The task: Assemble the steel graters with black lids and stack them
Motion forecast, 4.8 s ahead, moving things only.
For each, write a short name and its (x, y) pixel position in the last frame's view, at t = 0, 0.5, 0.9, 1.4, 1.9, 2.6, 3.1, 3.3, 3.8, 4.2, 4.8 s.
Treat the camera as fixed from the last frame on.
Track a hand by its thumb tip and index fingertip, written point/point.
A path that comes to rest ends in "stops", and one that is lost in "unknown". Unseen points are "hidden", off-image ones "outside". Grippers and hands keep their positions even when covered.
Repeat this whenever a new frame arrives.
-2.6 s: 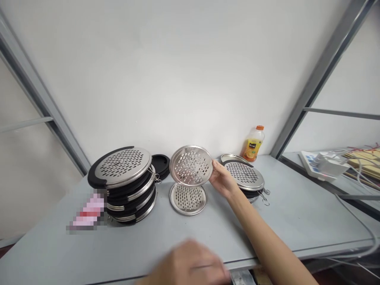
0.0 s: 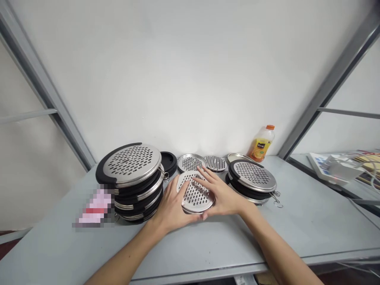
left hand: (201, 219)/(190, 181) (201, 215)/(191, 180) (199, 206)/(185, 175) (203, 215)/(191, 183) (202, 219)/(189, 184) (199, 217)/(190, 182) (199, 218)/(191, 184) (201, 220)/(191, 185) (199, 218)/(191, 186) (201, 218)/(194, 186) (201, 217)/(195, 186)
right hand: (205, 220)/(193, 177) (204, 219)/(196, 176) (203, 209)/(196, 174) (206, 215)/(194, 181) (206, 214)/(196, 181) (207, 213)/(196, 181) (202, 201)/(196, 182) (202, 198)/(196, 183) (198, 193)/(195, 181) (200, 190)/(197, 181) (200, 188)/(197, 179)

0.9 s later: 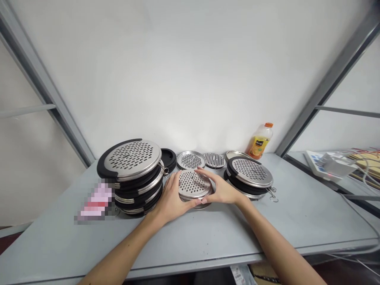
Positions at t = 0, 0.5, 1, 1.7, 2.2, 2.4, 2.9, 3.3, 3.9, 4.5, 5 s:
perforated steel grater disc: (194, 184) (195, 189) (196, 191) (196, 188) (196, 189) (197, 189) (198, 190) stops
left hand: (199, 200)/(185, 171) (202, 209)/(190, 178) (202, 213)/(189, 180) (199, 211)/(190, 178) (199, 212)/(191, 180) (200, 214)/(191, 181) (198, 212)/(191, 182) (201, 212)/(194, 182) (201, 211)/(195, 181) (200, 211)/(190, 181) (201, 214)/(189, 181)
right hand: (203, 203)/(196, 170) (206, 209)/(194, 177) (206, 209)/(195, 177) (206, 207)/(196, 177) (202, 196)/(196, 178) (201, 193)/(196, 179) (198, 188)/(195, 177) stops

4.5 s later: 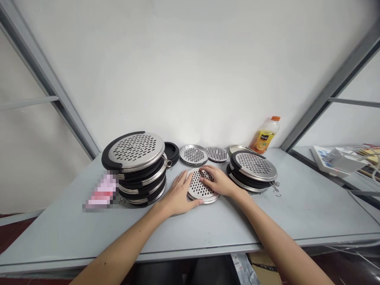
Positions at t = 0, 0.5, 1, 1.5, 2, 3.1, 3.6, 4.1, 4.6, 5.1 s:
perforated steel grater disc: (202, 184) (202, 184) (202, 180) (202, 174) (202, 172) hidden hidden (200, 171) stops
steel grater disc with orange label underneath: hidden hidden (202, 186) (202, 178) (202, 176) (200, 166) (202, 165) (200, 174) (203, 178) (201, 177)
left hand: (202, 203)/(193, 173) (203, 206)/(191, 173) (205, 198)/(205, 184) (198, 185)/(199, 176) (192, 179)/(194, 173) (184, 167)/(188, 163) (195, 181)/(181, 161) (197, 183)/(191, 162) (195, 182)/(199, 174) (196, 184)/(198, 173)
right hand: (201, 178)/(198, 171) (200, 179)/(198, 170) (203, 171)/(199, 171) (212, 160)/(201, 167) (204, 180)/(201, 169) (214, 159)/(202, 159) (215, 160)/(206, 155) (205, 181)/(196, 169) (205, 188)/(199, 172) (205, 184)/(198, 172)

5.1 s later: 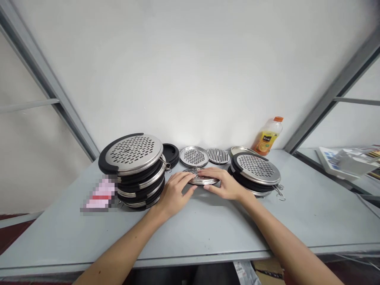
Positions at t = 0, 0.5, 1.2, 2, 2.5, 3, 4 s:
perforated steel grater disc: (201, 176) (200, 180) (199, 184) (199, 188) stops
left hand: (195, 187)/(198, 176) (198, 193)/(194, 171) (201, 203)/(197, 178) (199, 196)/(191, 176) stops
right hand: (205, 187)/(197, 175) (202, 199)/(196, 180) (202, 178)/(198, 173) (200, 183)/(195, 169) (199, 186)/(193, 172) stops

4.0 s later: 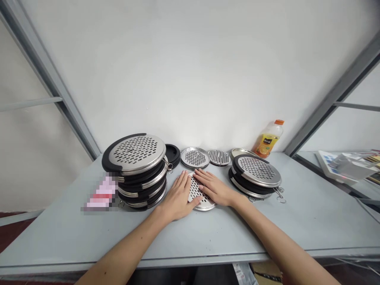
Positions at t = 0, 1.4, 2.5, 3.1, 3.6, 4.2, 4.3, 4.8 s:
right hand: (199, 188)/(192, 174) (199, 188)/(192, 175) (201, 187)/(196, 172) (203, 186)/(197, 173) (204, 180)/(199, 172) (207, 176)/(201, 173) (207, 177)/(201, 174) (210, 171)/(209, 167)

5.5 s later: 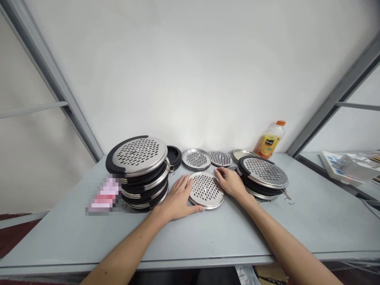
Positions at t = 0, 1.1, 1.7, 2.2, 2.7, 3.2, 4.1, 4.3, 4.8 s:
perforated steel grater disc: (206, 190) (205, 190) (209, 197) stops
round black lid: (172, 155) (172, 155) (172, 155) (174, 155) (175, 158) (182, 157) (199, 155) (202, 170) (197, 171)
left hand: (205, 210)/(193, 179) (203, 212)/(194, 180) (203, 220)/(201, 186) (203, 218)/(201, 184) (205, 216)/(202, 185) (204, 217)/(206, 190) (200, 197)/(208, 184) (197, 188)/(199, 172) (196, 187)/(200, 179)
right hand: (215, 171)/(216, 173) (210, 174)/(205, 173) (180, 165)/(173, 161) (182, 164)/(176, 161) (178, 159)/(170, 154) unknown

